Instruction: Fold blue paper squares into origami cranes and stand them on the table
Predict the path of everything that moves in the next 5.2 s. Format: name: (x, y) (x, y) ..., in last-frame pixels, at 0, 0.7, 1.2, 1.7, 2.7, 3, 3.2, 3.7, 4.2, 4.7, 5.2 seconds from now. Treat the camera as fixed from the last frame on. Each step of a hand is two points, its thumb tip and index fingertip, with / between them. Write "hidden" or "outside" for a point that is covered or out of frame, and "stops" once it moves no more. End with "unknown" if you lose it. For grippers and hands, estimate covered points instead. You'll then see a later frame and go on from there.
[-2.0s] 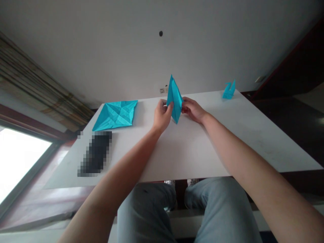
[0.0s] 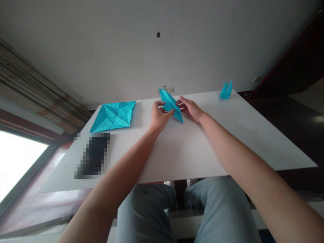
blue origami paper: (171, 105) (176, 114) (175, 107) (172, 107) (175, 111) (175, 110) (175, 111) (175, 110) (174, 109) (174, 106) (176, 104)
left hand: (173, 110)/(164, 104) (174, 111)/(170, 99) (168, 105)/(164, 98) (162, 99)/(173, 104) (172, 105)/(173, 105) (171, 106)/(171, 105) (172, 107)/(172, 105) (172, 106)/(172, 105) (173, 104)/(169, 102) (172, 104)/(168, 103) unknown
right hand: (178, 97)/(178, 104) (171, 107)/(175, 108) (176, 103)/(177, 104) (175, 104)/(176, 105) (174, 104)/(174, 106) (174, 105)/(174, 107) (173, 106)/(174, 107) (173, 106)/(173, 108) (174, 105)/(178, 107) (178, 101)/(180, 102) (178, 99)/(182, 101)

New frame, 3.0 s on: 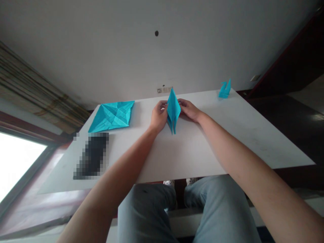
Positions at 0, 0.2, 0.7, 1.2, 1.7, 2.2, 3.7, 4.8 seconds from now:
blue origami paper: (174, 109) (174, 110) (174, 110) (173, 109) (173, 105) (175, 103) (171, 104) (168, 100)
right hand: (172, 105)/(173, 106) (172, 105)/(172, 107) (172, 105)/(172, 108) (173, 104)/(176, 106) (177, 100)/(179, 101) (176, 98)/(181, 100) (173, 104)/(177, 105) (177, 99)/(182, 100)

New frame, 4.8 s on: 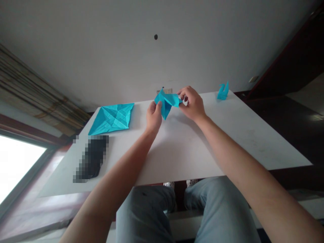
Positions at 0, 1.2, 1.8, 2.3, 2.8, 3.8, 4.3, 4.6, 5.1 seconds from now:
blue origami paper: (167, 102) (169, 110) (170, 108) (169, 105) (171, 103) (167, 99) (168, 106) (167, 109) (171, 104)
left hand: (162, 98)/(161, 107) (164, 101)/(164, 97) (158, 95)/(158, 97) (157, 97)/(153, 98) (174, 105)/(161, 96) (170, 103)/(162, 96) unknown
right hand: (176, 101)/(181, 102) (171, 109)/(168, 105) (169, 105)/(170, 101) (170, 105)/(169, 102) (171, 97)/(177, 105) (175, 100)/(168, 92) (174, 103)/(159, 103) (171, 108)/(155, 105) (176, 100)/(170, 95)

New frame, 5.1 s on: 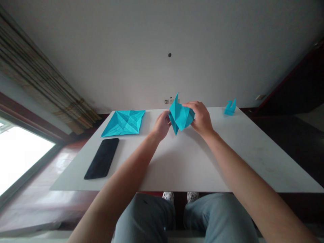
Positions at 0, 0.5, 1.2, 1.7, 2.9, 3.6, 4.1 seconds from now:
blue origami paper: (180, 115) (180, 122) (190, 118) (191, 117) (180, 114) (182, 115) (184, 128)
left hand: (170, 110)/(170, 114) (171, 111)/(177, 108) (179, 114)/(176, 114) (185, 119)/(183, 116) (176, 112)/(164, 106) (166, 114)/(167, 117) (180, 133)/(177, 120)
right hand: (186, 112)/(181, 107) (183, 118)/(178, 114) (186, 109)/(185, 109) (183, 112)/(186, 110) (186, 114)/(188, 116) (191, 110)/(193, 113) (191, 128)/(195, 119)

